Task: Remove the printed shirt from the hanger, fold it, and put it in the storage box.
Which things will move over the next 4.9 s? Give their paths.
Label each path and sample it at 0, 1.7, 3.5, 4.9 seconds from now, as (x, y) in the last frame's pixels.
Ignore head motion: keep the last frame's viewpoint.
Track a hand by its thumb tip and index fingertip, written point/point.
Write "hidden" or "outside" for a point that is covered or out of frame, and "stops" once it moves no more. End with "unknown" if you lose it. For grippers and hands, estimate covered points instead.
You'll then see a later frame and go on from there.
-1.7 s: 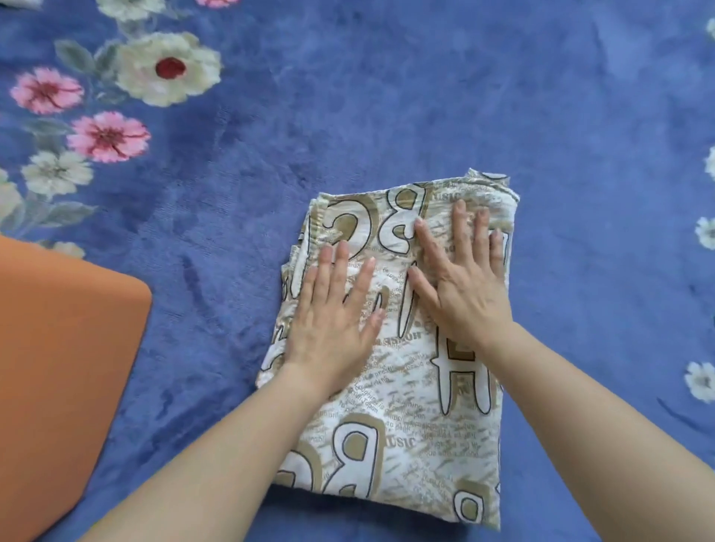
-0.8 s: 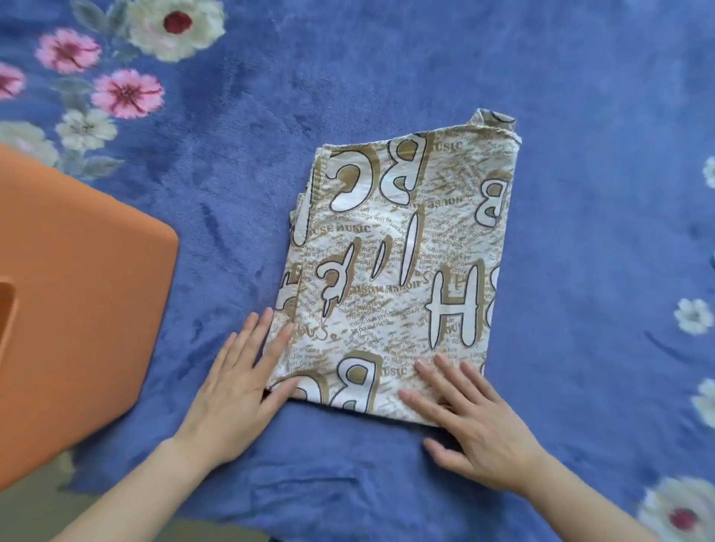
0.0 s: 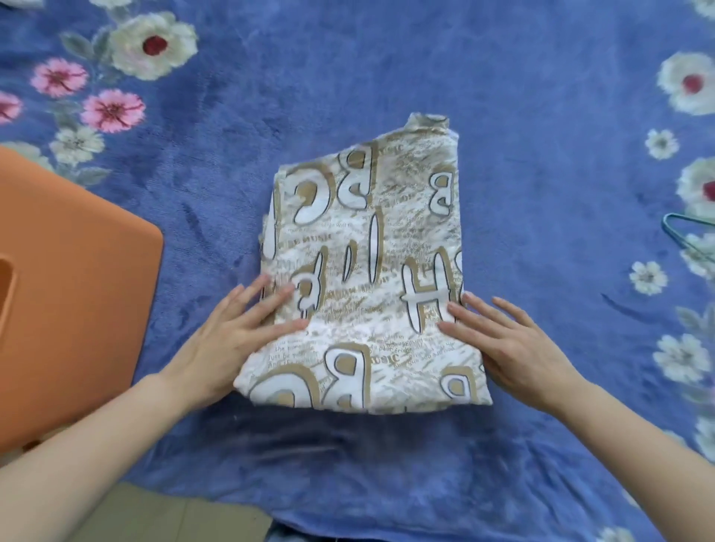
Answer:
beige letter-printed shirt: (364, 274) (363, 236) outside outside
left hand: (252, 343)/(304, 317) (338, 230)/(319, 200) outside outside
right hand: (478, 346)/(443, 320) (388, 230)/(385, 199) outside outside

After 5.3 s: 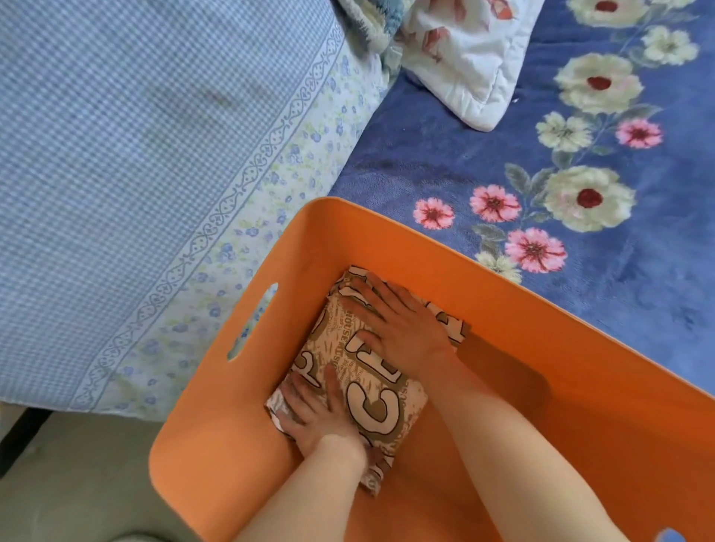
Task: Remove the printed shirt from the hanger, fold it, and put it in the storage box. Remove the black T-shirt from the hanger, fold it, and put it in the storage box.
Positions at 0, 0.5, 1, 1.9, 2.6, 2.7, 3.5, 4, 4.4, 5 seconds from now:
beige letter-printed shirt: (363, 374) (379, 377) stops
left hand: (376, 443)/(315, 364) (403, 426)/(379, 366) outside unknown
right hand: (361, 328)/(353, 298) (453, 410)/(441, 342) unknown

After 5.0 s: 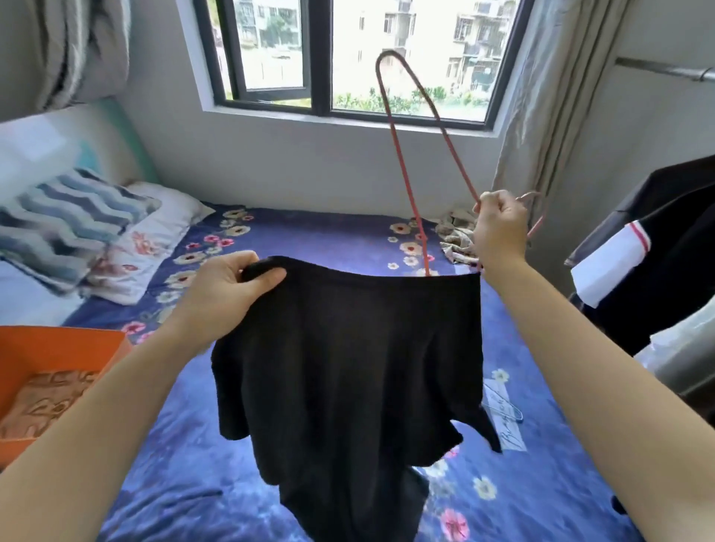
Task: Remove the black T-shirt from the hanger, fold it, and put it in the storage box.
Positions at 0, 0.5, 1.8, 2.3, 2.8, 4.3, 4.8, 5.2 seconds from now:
black T-shirt: (352, 386) (313, 297) (330, 365) (297, 347) (285, 291) (290, 351) (286, 372) (282, 374)
pink wire hanger: (452, 196) (482, 204) (463, 373) (458, 382) stops
left hand: (284, 268)/(269, 282) (312, 172)/(307, 181) (339, 322)/(358, 317) (249, 279)/(264, 272) (199, 205)/(201, 198) (169, 425)/(198, 401) (226, 458)/(237, 437) (342, 477)/(341, 448)
right hand: (486, 196)/(475, 211) (493, 205)/(488, 208) (418, 363)/(416, 350) (366, 306)/(359, 303) (330, 227)/(333, 225) (354, 428)/(357, 404) (375, 432)/(383, 422) (376, 401)/(383, 406)

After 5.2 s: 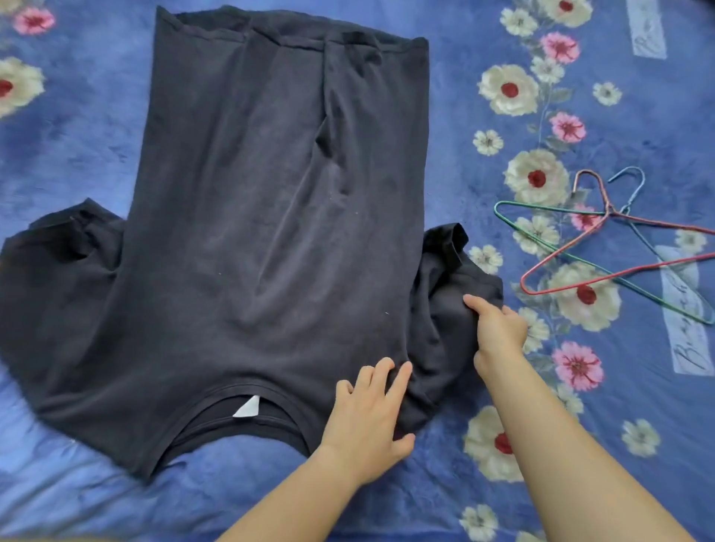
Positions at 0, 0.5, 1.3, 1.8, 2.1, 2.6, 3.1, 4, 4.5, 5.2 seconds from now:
black T-shirt: (268, 240) (287, 238) (319, 260) (298, 254) (306, 259) (318, 254) (307, 257) (320, 211) (314, 222) (305, 259)
left hand: (409, 445)/(398, 377) (383, 413)/(413, 355) (154, 350)/(100, 353) (15, 366)/(24, 379) (41, 386)/(58, 405) (164, 421)/(159, 424) (143, 369)/(92, 349) (225, 75)/(212, 77) (185, 54)/(174, 50) (189, 84)/(163, 59)
right hand: (462, 294)/(473, 301) (512, 333)/(521, 346) (365, 366)/(369, 319) (297, 361)/(299, 329) (292, 354)/(297, 314) (294, 360)/(295, 313) (320, 270)/(325, 235) (391, 85)/(394, 79) (418, 70)/(436, 62) (421, 91)/(448, 75)

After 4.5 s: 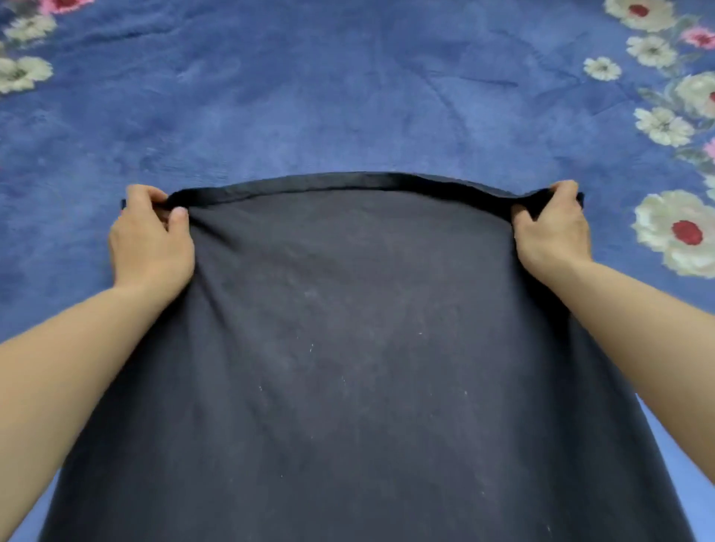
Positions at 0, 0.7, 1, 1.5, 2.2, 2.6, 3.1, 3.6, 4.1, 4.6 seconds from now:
black T-shirt: (357, 391) (341, 424) (341, 424) (341, 424) (296, 453) (295, 473) (302, 468) (308, 476) (310, 490) (310, 495)
left hand: (177, 206)/(162, 198) (179, 248)/(144, 213) (280, 377)/(250, 322) outside outside outside outside outside outside outside
right hand: (525, 203)/(549, 188) (535, 235)/(569, 205) (416, 414)/(438, 344) outside outside outside outside outside outside outside

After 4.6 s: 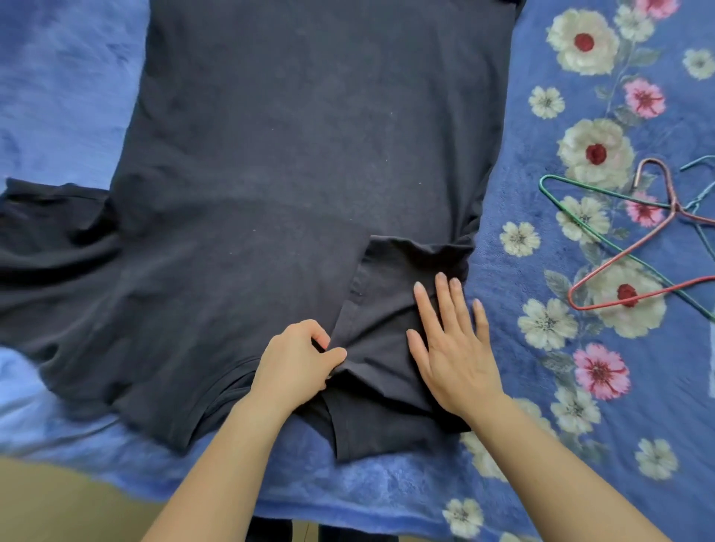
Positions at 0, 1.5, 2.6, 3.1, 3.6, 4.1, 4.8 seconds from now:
black T-shirt: (285, 212) (326, 191) (312, 199) (317, 206) (311, 207) (311, 207) (291, 331)
left hand: (341, 349)/(325, 350) (139, 400)/(181, 314) (96, 350)/(89, 305) (221, 352)/(244, 342) (208, 331)/(212, 283) (103, 406)/(180, 349) outside
right hand: (415, 333)/(423, 289) (216, 207)/(206, 236) (268, 267)/(301, 241) (228, 251)/(255, 267) (308, 289)/(325, 248) (415, 453)/(391, 367) (408, 504)/(414, 503)

